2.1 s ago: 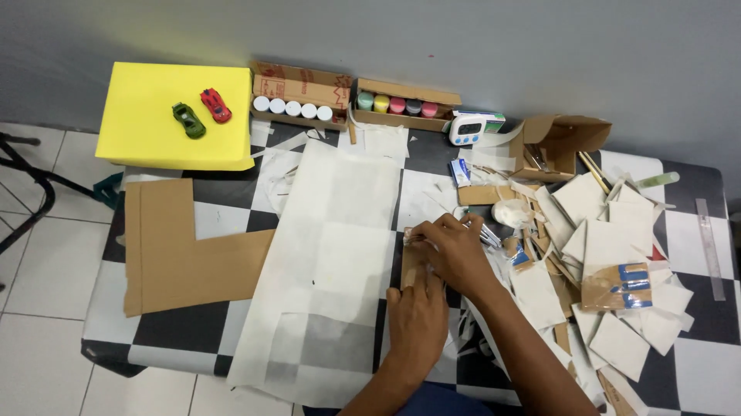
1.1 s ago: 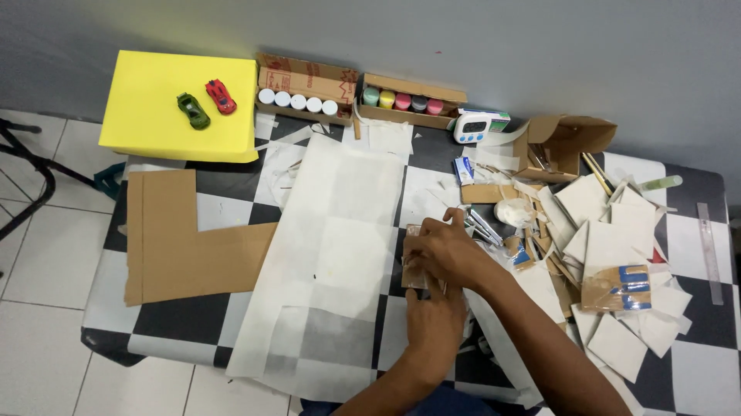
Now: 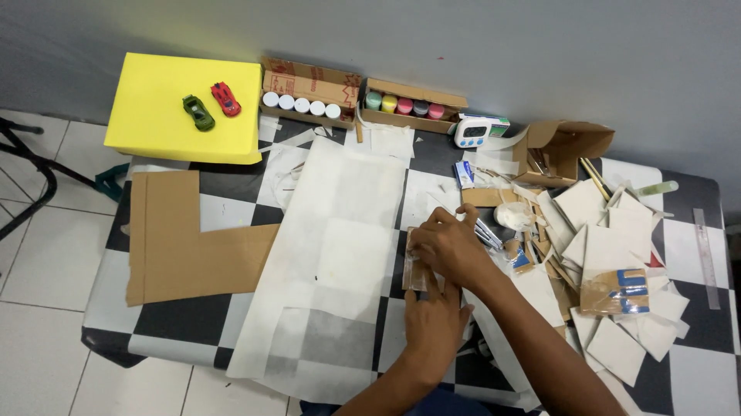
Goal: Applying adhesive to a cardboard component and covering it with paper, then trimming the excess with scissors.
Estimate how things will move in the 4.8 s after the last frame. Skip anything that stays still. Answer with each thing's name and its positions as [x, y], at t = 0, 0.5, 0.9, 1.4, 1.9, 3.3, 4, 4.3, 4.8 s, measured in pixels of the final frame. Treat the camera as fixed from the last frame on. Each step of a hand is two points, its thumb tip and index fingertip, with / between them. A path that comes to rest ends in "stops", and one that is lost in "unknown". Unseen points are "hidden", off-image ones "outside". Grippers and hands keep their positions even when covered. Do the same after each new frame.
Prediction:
small cardboard rectangle: [419, 263] [419, 262] [424, 260] [427, 258] [428, 260] [430, 253] [430, 261] stops
small translucent white paper sheet: [492, 330] [492, 330] [492, 330] [492, 330] [492, 330] [492, 330] [523, 334] [517, 320] [448, 263]
small cardboard glue spreader: hidden hidden [420, 234] [429, 240] [427, 258] [532, 214] [523, 220] stops
left hand: [470, 306]/[446, 269] [471, 305]/[444, 263] [458, 291]/[430, 257] [437, 280]/[425, 260] [422, 279]/[423, 257] [473, 300]/[468, 269] [474, 306]/[488, 304] [490, 303]/[495, 289] [425, 261]/[415, 241]
right hand: [418, 249]/[418, 251] [418, 242]/[417, 240] [429, 232]/[427, 230] [441, 237]/[438, 236] [436, 252]/[436, 252] [545, 218]/[539, 207] [527, 298]/[528, 275] [516, 301]/[516, 298] [456, 284]/[465, 253]

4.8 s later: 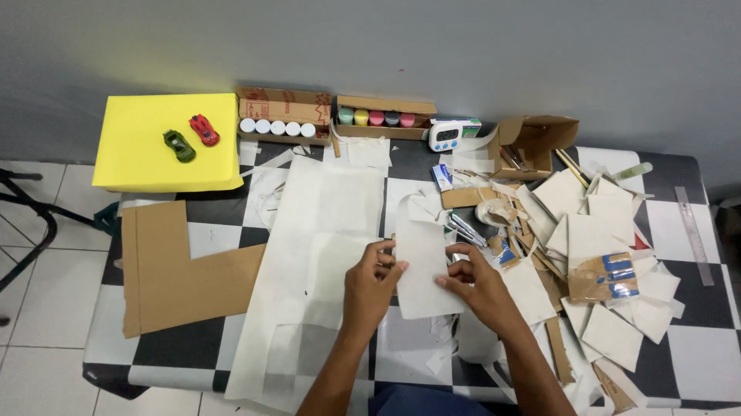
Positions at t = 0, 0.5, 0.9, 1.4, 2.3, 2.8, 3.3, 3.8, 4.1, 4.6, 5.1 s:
small translucent white paper sheet: [423, 263] [417, 259] [414, 254] [414, 250] [423, 231] [438, 229] stops
left hand: [404, 264]/[394, 245] [398, 259]/[392, 247] [396, 253]/[390, 240] [395, 252]/[389, 239] [407, 273]/[418, 255] [402, 269]/[414, 252] [400, 275]/[421, 247] [394, 272]/[415, 242] [407, 276]/[415, 242] stops
right hand: [439, 284]/[446, 253] [433, 282]/[437, 267] [432, 277]/[433, 263] [431, 275]/[431, 261] [433, 275]/[416, 253] [437, 278]/[419, 250] [435, 272]/[428, 254] [416, 273]/[423, 238] [408, 277]/[418, 235] [397, 324]/[418, 263] [392, 315]/[413, 242]

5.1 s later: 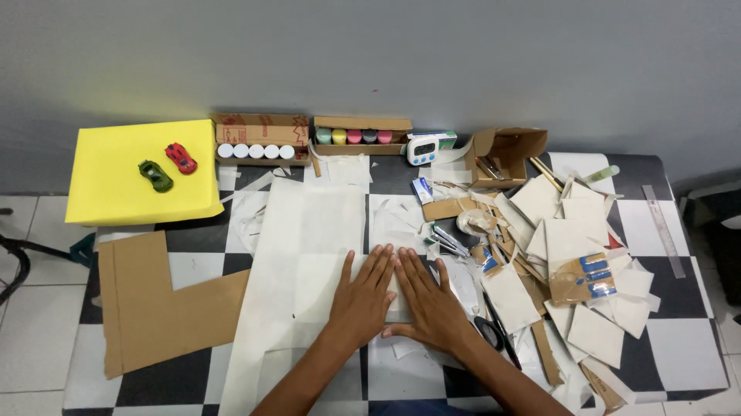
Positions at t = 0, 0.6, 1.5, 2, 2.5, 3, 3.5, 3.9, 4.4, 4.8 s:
left hand: [396, 293]/[396, 255] [396, 293]/[396, 256] [396, 317]/[395, 255] [394, 303]/[400, 272] [403, 293]/[404, 260] [396, 288]/[400, 259] [376, 298]/[395, 267] [391, 289]/[404, 259] [400, 287]/[412, 257] [402, 285]/[412, 255]
right hand: [380, 334]/[396, 261] [379, 355]/[396, 284] [411, 340]/[411, 339] [446, 334]/[407, 309] [435, 328]/[405, 300] [430, 332]/[404, 301] [401, 332]/[399, 301] stops

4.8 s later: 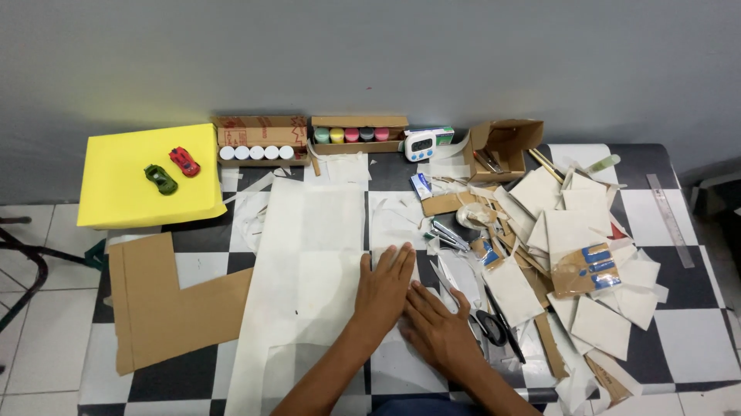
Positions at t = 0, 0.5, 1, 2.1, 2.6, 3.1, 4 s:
small cardboard rectangle: [402, 274] [402, 274] [398, 286] [329, 248] [342, 250] [346, 246] [354, 253]
small translucent white paper sheet: [395, 238] [395, 238] [398, 279] [329, 246] [337, 248] [341, 243] [348, 250]
black-handled scissors: [472, 311] [472, 311] [472, 311] [467, 317] [472, 314] [458, 316] [413, 314]
left hand: [403, 281]/[412, 251] [375, 280]/[385, 251] [380, 292]/[375, 271] [341, 267]/[332, 249] [367, 271]/[345, 247] [375, 269]/[351, 245] [392, 269]/[378, 264]
right hand: [407, 326]/[401, 298] [406, 325]/[398, 301] [409, 303]/[419, 278] [469, 339]/[483, 318] [477, 331]/[475, 308] [467, 353]/[450, 323] [420, 364]/[401, 309]

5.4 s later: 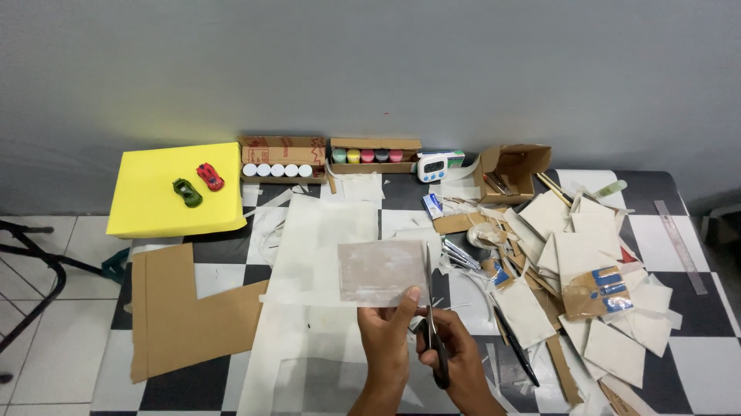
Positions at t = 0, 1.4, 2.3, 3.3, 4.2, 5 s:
small cardboard rectangle: [381, 272] [372, 270] [380, 266] [383, 273] [394, 278] [417, 304]
small translucent white paper sheet: [373, 272] [365, 267] [375, 259] [379, 266] [390, 271] [417, 295]
black-handled scissors: [431, 318] [438, 317] [443, 321] [442, 323] [441, 321] [478, 291]
left hand: [413, 290]/[398, 303] [383, 284]/[369, 268] [390, 287]/[372, 260] [390, 295]/[377, 263] [399, 299]/[387, 271] [418, 320]/[412, 291]
right hand: [422, 352]/[418, 312] [445, 358]/[423, 316] [457, 365]/[432, 328] [449, 365]/[431, 328] [441, 356]/[430, 319] [443, 318]/[453, 288]

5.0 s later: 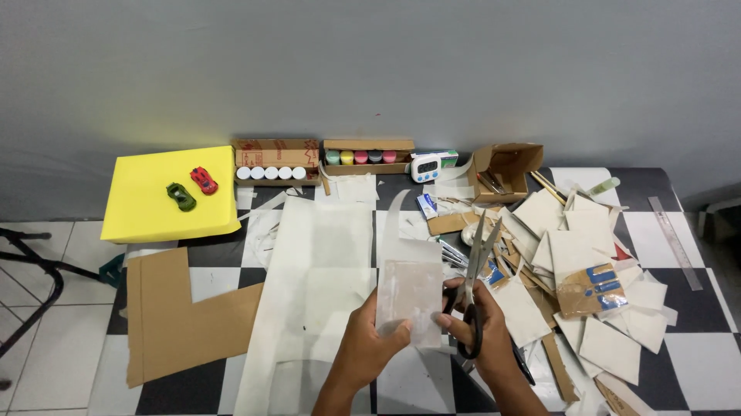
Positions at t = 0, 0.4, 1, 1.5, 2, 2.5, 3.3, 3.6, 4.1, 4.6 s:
small cardboard rectangle: [410, 303] [410, 292] [430, 301] [417, 297] [357, 271] [359, 272] [370, 277] [370, 276] [376, 282] [382, 286]
small translucent white paper sheet: [410, 295] [410, 282] [440, 293] [428, 294] [367, 268] [369, 269] [380, 274] [379, 274] [384, 280] [382, 286]
black-handled scissors: [470, 289] [464, 292] [504, 282] [496, 291] [438, 325] [428, 328] [425, 311] [423, 311] [426, 307] [433, 307]
left hand: [410, 319]/[404, 290] [407, 308]/[401, 285] [427, 336]/[418, 302] [423, 344]/[408, 302] [383, 283]/[383, 286] [388, 283]/[377, 275] [398, 289]/[384, 274] [397, 289]/[384, 276] [404, 296]/[388, 279] [409, 300]/[396, 285]
right hand: [436, 317]/[446, 287] [436, 319]/[442, 295] [464, 301]/[477, 277] [458, 303]/[471, 281] [434, 361]/[421, 327] [421, 374]/[413, 324] [426, 366]/[415, 324] [423, 366]/[413, 325] [421, 359]/[415, 320] [421, 351]/[421, 316]

